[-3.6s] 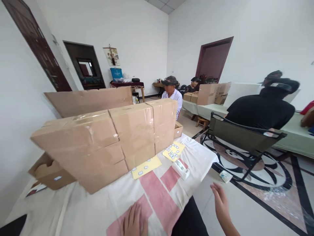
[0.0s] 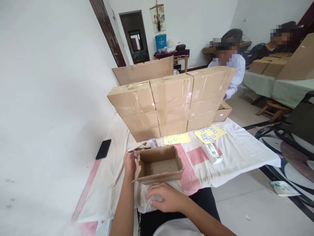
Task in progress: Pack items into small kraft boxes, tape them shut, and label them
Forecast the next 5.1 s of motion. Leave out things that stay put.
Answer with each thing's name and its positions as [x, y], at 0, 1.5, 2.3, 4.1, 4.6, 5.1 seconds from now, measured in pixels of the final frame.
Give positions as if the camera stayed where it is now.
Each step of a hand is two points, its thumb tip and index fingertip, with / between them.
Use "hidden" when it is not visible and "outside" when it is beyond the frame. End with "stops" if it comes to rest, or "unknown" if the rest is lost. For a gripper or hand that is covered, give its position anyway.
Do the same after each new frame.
small kraft box with old tape on its flaps: [158, 166] [160, 170] [158, 162] hidden hidden [164, 157]
flat printed snack packet: [139, 149] [160, 170] hidden hidden hidden hidden
left hand: [130, 147]/[132, 148] [157, 172]/[161, 168] [142, 171]/[129, 153] unknown
right hand: [151, 203]/[145, 203] [185, 173]/[176, 169] [175, 166]/[175, 144] [221, 158]/[216, 154] [220, 159]/[216, 156] [218, 158]/[213, 156]

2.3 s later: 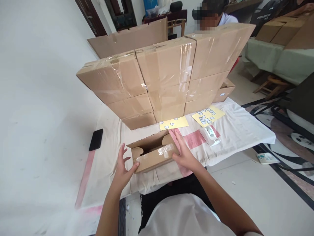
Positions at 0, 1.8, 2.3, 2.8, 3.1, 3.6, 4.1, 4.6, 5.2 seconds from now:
small kraft box with old tape on its flaps: [154, 153] hidden hidden [166, 144] stops
right hand: [173, 153]/[172, 132] [220, 141]/[215, 137] [219, 142]/[215, 139] [217, 141]/[212, 139] [217, 146]/[211, 138] [217, 136]/[217, 133] [214, 135]/[216, 133] [213, 136]/[217, 135] [216, 140]/[221, 138]

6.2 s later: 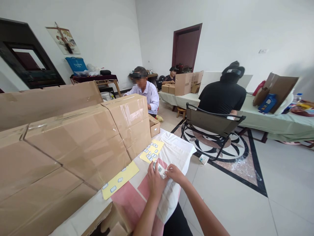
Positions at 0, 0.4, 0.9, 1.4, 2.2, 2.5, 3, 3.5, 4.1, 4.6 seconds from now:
left hand: [164, 172]/[157, 162] [164, 172]/[157, 162] [166, 173]/[157, 162] [165, 174]/[157, 163] [165, 174]/[156, 161] [166, 173]/[155, 162] [167, 172]/[156, 161] [161, 172]/[156, 162] [157, 165]/[154, 165] [157, 165]/[154, 165]
right hand: [164, 172]/[168, 171] [163, 173]/[168, 171] [162, 174]/[167, 172] [162, 176]/[167, 173] [162, 175]/[168, 173] [163, 175]/[168, 174] [164, 174]/[169, 178] stops

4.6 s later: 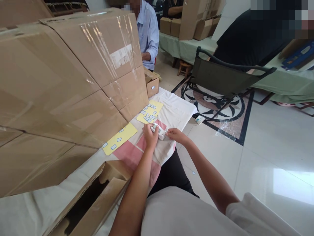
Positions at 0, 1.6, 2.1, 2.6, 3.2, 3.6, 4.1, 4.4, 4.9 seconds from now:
small kraft box with old tape on its flaps: [91, 199] [91, 199] outside outside outside [41, 232] [52, 222] [63, 213] [76, 208]
strip of clear tape: [166, 134] [148, 187] [119, 209] outside [71, 221] [79, 212] [77, 221] [84, 210] [81, 213]
left hand: [156, 126]/[154, 127] [142, 194]/[144, 193] unknown
right hand: [165, 135]/[169, 138] [155, 180]/[157, 180] [87, 228]/[78, 206] [86, 226]/[87, 196] stops

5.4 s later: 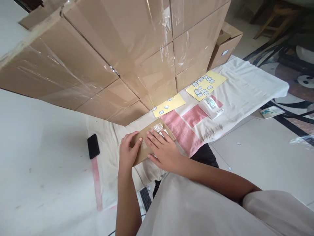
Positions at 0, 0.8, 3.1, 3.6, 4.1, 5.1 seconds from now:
small kraft box with old tape on its flaps: [149, 140] [224, 118] [243, 64] stops
left hand: [141, 139]/[139, 133] [136, 143]/[136, 144] unknown
right hand: [147, 156]/[145, 141] [262, 148]/[285, 115] unknown

